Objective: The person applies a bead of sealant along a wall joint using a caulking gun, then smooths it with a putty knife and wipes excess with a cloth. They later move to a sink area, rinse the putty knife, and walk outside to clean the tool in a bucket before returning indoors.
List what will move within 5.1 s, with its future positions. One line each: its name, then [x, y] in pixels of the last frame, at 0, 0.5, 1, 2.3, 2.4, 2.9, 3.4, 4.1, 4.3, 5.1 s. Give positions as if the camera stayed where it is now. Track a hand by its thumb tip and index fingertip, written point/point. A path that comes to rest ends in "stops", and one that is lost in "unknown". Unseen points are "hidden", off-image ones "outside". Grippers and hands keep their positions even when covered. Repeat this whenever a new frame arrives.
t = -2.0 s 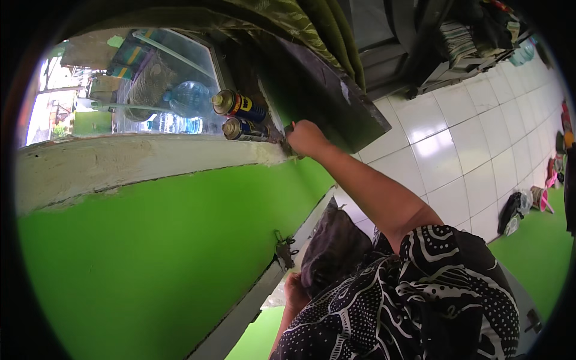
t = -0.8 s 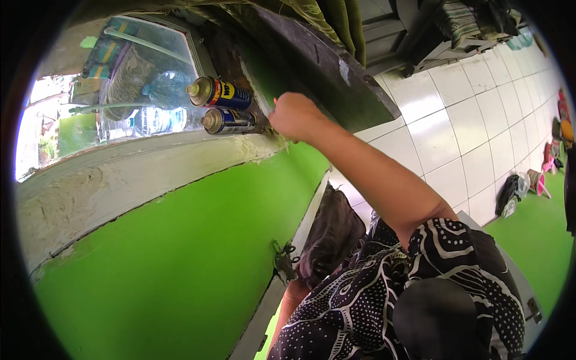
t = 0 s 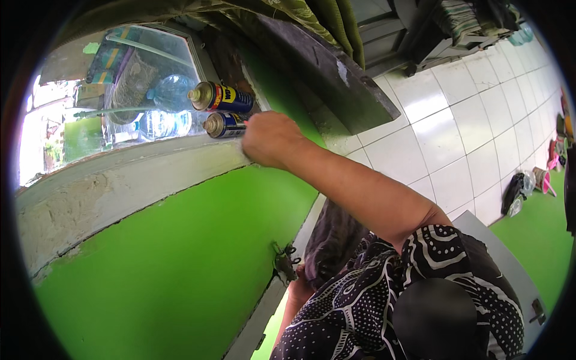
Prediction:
metal putty knife with orange grip: [245, 133] [259, 117] [264, 106] [253, 118] [265, 120] [259, 107] [271, 105] [275, 134] [304, 134] [266, 130]
left hand: [301, 266]/[312, 261] [311, 261]/[312, 260] [311, 265]/[312, 264] [301, 261]/[318, 258] [305, 261]/[319, 257] [307, 263]/[314, 261] [302, 265]/[320, 261] [312, 280]/[322, 274] [312, 272]/[326, 266] [315, 269]/[330, 265]
right hand: [248, 131]/[259, 137] [257, 119]/[270, 125] [266, 112]/[271, 121] [254, 115]/[269, 123] [261, 123]/[272, 128] [252, 120]/[266, 123] [288, 102]/[281, 98] [279, 137]/[280, 129] [303, 132]/[308, 128] [279, 127]/[287, 124]

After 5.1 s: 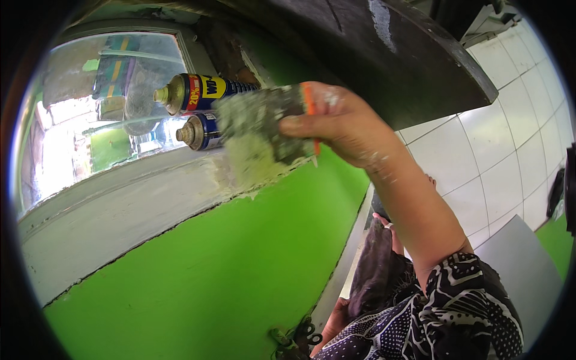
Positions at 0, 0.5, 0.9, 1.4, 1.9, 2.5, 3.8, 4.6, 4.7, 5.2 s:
metal putty knife with orange grip: [267, 129] [307, 114] [323, 129] [314, 132] [311, 115] [217, 136] [221, 121] [327, 124] stops
dark brown cloth: [376, 270] [380, 260] [380, 263] [384, 259] [381, 262] [388, 258] stops
left hand: [348, 301]/[367, 296] [345, 300]/[365, 296] [347, 298]/[365, 295] [350, 298]/[368, 295] [351, 297]/[369, 293] [358, 301]/[374, 297] [355, 303]/[368, 299] [360, 296]/[377, 292] stops
right hand: [287, 122]/[302, 117] [315, 114]/[320, 109] [327, 128]/[341, 125] [321, 127]/[330, 123] [319, 117]/[307, 99] [223, 128]/[200, 109] [229, 108]/[219, 92] [356, 139]/[347, 87] [370, 162]/[343, 93] [361, 145]/[333, 98]

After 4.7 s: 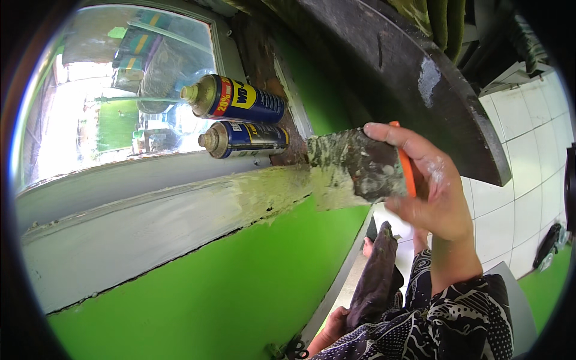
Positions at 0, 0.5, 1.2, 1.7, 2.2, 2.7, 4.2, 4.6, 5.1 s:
metal putty knife with orange grip: [358, 167] [364, 170] [348, 160] [307, 147] [303, 154] [283, 161] [289, 167] [275, 160] [288, 164]
right hand: [390, 203]/[380, 137] [390, 192]/[376, 145] [354, 167]/[351, 151] [312, 148]/[298, 134] [304, 151]/[294, 140] [280, 154]/[274, 137] [294, 158]/[278, 144] [280, 154]/[264, 137] [296, 158]/[278, 145]

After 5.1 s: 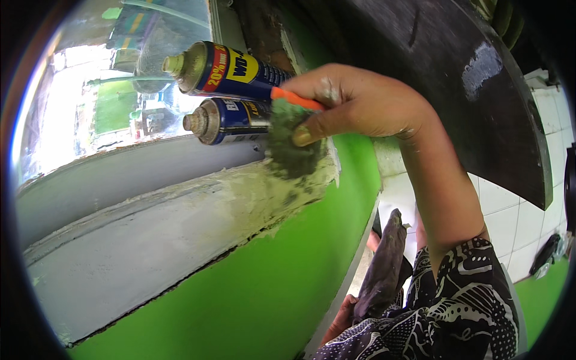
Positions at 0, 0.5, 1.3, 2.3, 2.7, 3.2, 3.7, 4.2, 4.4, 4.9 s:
metal putty knife with orange grip: [296, 147] [314, 118] [267, 161] [324, 134] [289, 195] [291, 160] [300, 151] [307, 171] [335, 195] [336, 167]
dark brown cloth: [384, 270] [383, 267] [384, 270] [387, 262] [401, 225] [381, 278] [384, 276] [380, 282] [373, 291] [376, 279]
left hand: [351, 301]/[367, 300] [351, 299]/[369, 298] [350, 294]/[367, 293] [356, 294]/[374, 294] [359, 293]/[378, 292] [352, 294]/[371, 293] [353, 297]/[368, 297] [353, 294]/[368, 294] [353, 295]/[368, 295] [347, 294]/[362, 294]
right hand: [306, 140]/[284, 123] [362, 122]/[350, 107] [316, 159]/[298, 153] [337, 139]/[327, 130] [329, 228]/[317, 203] [328, 171]/[313, 156] [324, 161]/[314, 144] [334, 207]/[321, 179] [371, 220]/[361, 190] [365, 186]/[353, 165]

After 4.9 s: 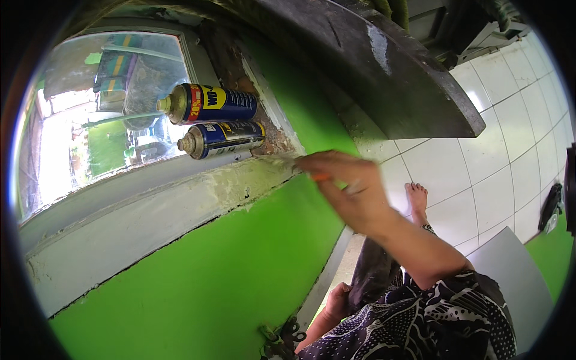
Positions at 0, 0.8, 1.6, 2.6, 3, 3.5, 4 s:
metal putty knife with orange grip: [292, 166] [264, 164] [279, 145] [279, 144] [265, 142] [266, 144] [275, 143]
dark brown cloth: [373, 270] [374, 276] [378, 256] [382, 252] stops
left hand: [347, 289]/[362, 286] [352, 286]/[370, 284] [355, 288]/[373, 285] [360, 285]/[378, 282] stops
right hand: [320, 176]/[305, 161] [294, 186]/[275, 164] [283, 141]/[268, 131] [279, 135]/[274, 125] [267, 133]/[253, 124] [267, 136]/[255, 123] [276, 133]/[264, 125]

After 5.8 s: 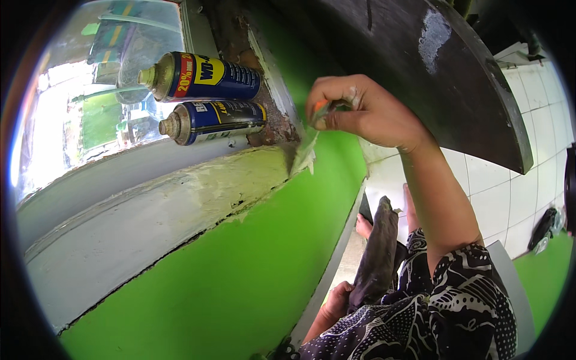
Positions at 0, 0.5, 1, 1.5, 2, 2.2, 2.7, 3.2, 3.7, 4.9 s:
metal putty knife with orange grip: hidden [388, 235] [367, 260] [356, 283] [338, 297] [335, 296] [335, 294] [340, 295] stops
dark brown cloth: [377, 256] [377, 258] [399, 231] [378, 249] [367, 236] [357, 238] [361, 243] [364, 261] [367, 236] [373, 242]
left hand: [349, 287]/[366, 287] [357, 258]/[383, 261] [358, 257]/[378, 255] [345, 280]/[364, 277] [328, 295]/[346, 292] [325, 294]/[341, 291] [324, 293]/[338, 291] [331, 293]/[345, 290] stops
right hand: [327, 124]/[323, 118] [389, 237]/[391, 228] [388, 254]/[388, 243] [384, 208]/[386, 206] [358, 182]/[362, 172] [335, 182]/[338, 168] [329, 175]/[326, 164] [318, 178]/[312, 168] [353, 167]/[352, 157] [351, 176]/[350, 165]

